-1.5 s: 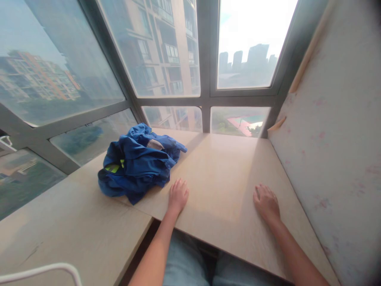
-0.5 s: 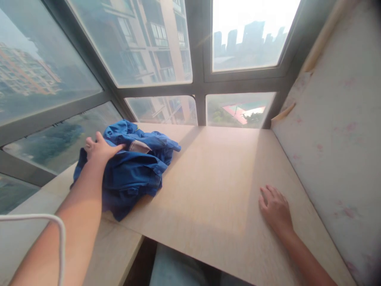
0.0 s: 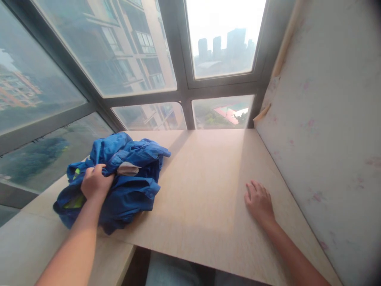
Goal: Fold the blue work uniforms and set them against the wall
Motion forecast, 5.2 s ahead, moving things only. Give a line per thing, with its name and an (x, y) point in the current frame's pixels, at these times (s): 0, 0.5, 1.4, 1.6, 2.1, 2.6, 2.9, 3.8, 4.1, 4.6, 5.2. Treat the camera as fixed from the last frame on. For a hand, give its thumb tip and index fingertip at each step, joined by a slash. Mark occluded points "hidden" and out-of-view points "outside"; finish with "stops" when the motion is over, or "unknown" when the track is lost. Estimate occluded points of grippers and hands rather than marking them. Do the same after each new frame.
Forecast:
blue work jacket with reflective stripes: (119, 187) (169, 205) (215, 216) (212, 221) (206, 217) (217, 202) (219, 197) (218, 178) (223, 183) (218, 185) (219, 181)
left hand: (115, 171)/(106, 168) (160, 198)/(157, 193) (211, 238)/(202, 213) (194, 249)/(190, 229) (163, 218)/(161, 205) (192, 188)/(188, 173) (181, 220)/(177, 203) (158, 237)/(160, 230) (182, 242)/(188, 233) (96, 253)/(102, 247) (204, 223)/(203, 207)
right hand: (248, 192)/(247, 185) (247, 193)/(244, 186) (277, 239)/(262, 227) (256, 278)/(248, 241) (250, 237)/(244, 236) (268, 187)/(260, 177) (219, 283)/(205, 258) (242, 212)/(241, 193) (243, 236)/(243, 210) (262, 225)/(258, 218) (258, 224)/(253, 223)

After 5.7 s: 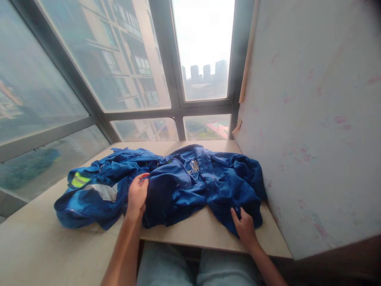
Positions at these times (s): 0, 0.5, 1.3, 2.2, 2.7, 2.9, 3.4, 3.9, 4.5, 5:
blue work jacket with reflective stripes: (201, 184) (203, 185) (201, 185) (203, 194) stops
left hand: (151, 180)/(152, 176) (192, 207)/(190, 195) (191, 211)/(196, 209) (207, 243)/(209, 236) (210, 256)/(215, 255) (209, 260)/(206, 256) (207, 247)/(206, 250) (203, 237)/(213, 245) (207, 238)/(208, 247) (208, 239)/(210, 251)
right hand: (233, 209)/(232, 213) (232, 209)/(232, 212) (235, 209)/(232, 209) (217, 242)/(219, 240) (218, 243)/(215, 234) (218, 244)/(215, 234) (219, 247)/(215, 237) (219, 248)/(215, 239) (216, 250)/(213, 245) (214, 251)/(210, 247)

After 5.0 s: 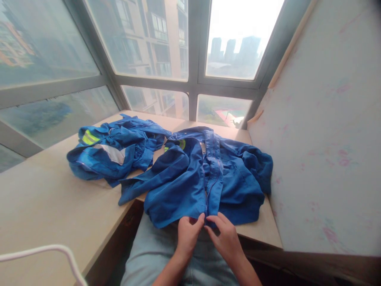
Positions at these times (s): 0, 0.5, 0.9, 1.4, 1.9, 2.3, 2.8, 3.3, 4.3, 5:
left hand: (205, 214)/(204, 224) (206, 217)/(205, 227) (205, 212)/(202, 225) (206, 213)/(204, 226) (205, 216)/(202, 231) (204, 214)/(203, 225) (203, 214)/(202, 227) (203, 215)/(203, 224) (202, 212)/(201, 228) (202, 211)/(202, 224)

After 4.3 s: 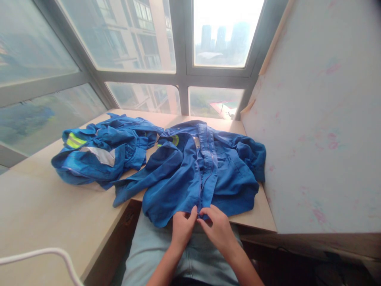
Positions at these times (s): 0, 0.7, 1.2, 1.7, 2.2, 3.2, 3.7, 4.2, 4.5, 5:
left hand: (197, 207)/(197, 222) (197, 205)/(198, 218) (199, 209)/(197, 225) (198, 210)/(195, 227) (199, 209)/(198, 222) (201, 208)/(203, 208) stops

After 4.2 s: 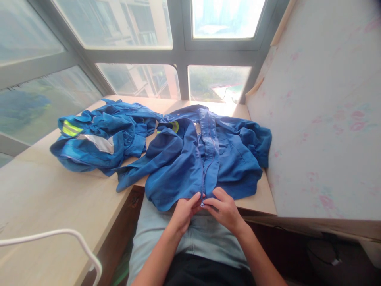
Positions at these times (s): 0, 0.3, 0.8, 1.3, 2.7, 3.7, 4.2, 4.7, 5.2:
left hand: (202, 194)/(204, 196) (203, 194)/(205, 197) (201, 191)/(203, 196) (202, 192)/(201, 200) (205, 197)/(205, 207) (203, 198)/(204, 199) (205, 199)/(207, 198) (206, 203)/(206, 208) (203, 209)/(204, 214)

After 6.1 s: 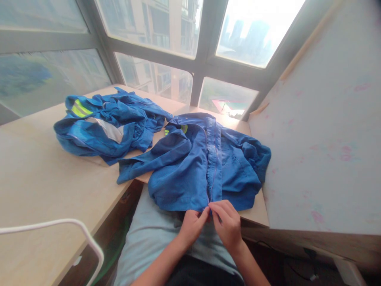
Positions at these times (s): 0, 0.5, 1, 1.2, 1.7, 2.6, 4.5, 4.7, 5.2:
blue work jacket with reflective stripes: (208, 163) (210, 169) (203, 174) (202, 180) (203, 185) (204, 189) (205, 154) (209, 149) (202, 181)
left hand: (210, 209)/(210, 225) (216, 220)/(217, 227) (215, 237)/(213, 251) (202, 177)/(202, 173) (201, 167)/(201, 168) (202, 184)/(202, 184) (169, 86)/(169, 86) (169, 56)/(171, 56) (173, 137)/(168, 136)
right hand: (215, 207)/(208, 206) (218, 158)/(213, 158) (200, 132)/(202, 127) (199, 146)/(196, 146) (201, 143)/(197, 145) (201, 135)/(197, 136) (259, 78)/(256, 81) (295, 55)/(279, 69) (229, 136)/(230, 136)

